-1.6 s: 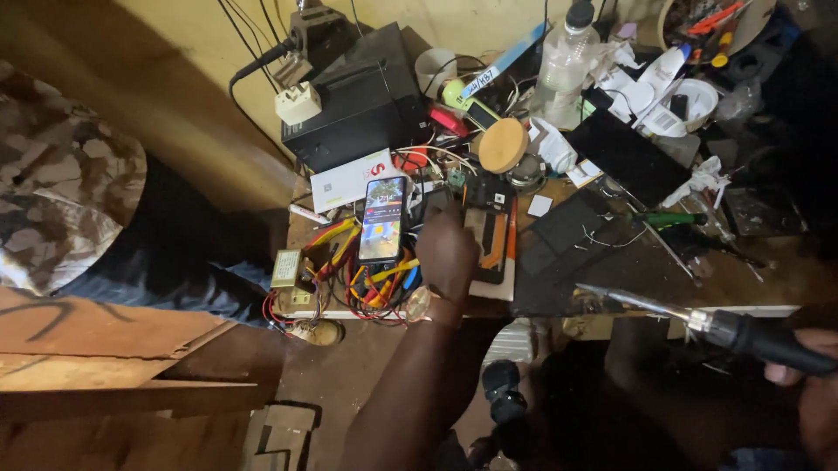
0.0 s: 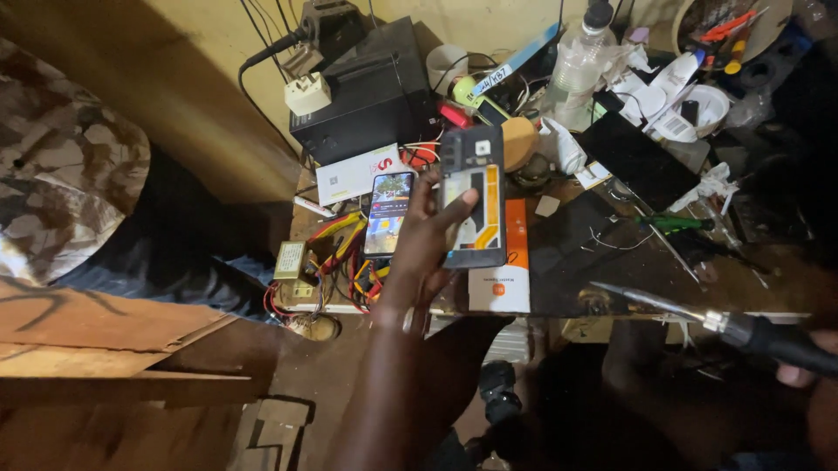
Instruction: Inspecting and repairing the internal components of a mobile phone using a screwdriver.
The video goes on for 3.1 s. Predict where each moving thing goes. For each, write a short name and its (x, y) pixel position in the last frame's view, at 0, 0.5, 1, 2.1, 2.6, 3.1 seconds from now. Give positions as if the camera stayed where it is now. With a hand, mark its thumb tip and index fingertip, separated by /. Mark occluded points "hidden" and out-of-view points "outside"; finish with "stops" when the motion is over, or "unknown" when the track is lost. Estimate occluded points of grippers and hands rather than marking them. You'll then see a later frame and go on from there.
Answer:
dark phone with exposed internals: (473, 198) (519, 334) (469, 314) (512, 321) (517, 322) (527, 315)
black-handled soldering iron: hidden hidden (564, 246) hidden hidden (632, 235)
left hand: (474, 195)/(455, 170) (490, 342)/(481, 274) (452, 357)/(443, 267) (508, 399)/(506, 274) (479, 317)/(490, 307) (517, 336)/(518, 313)

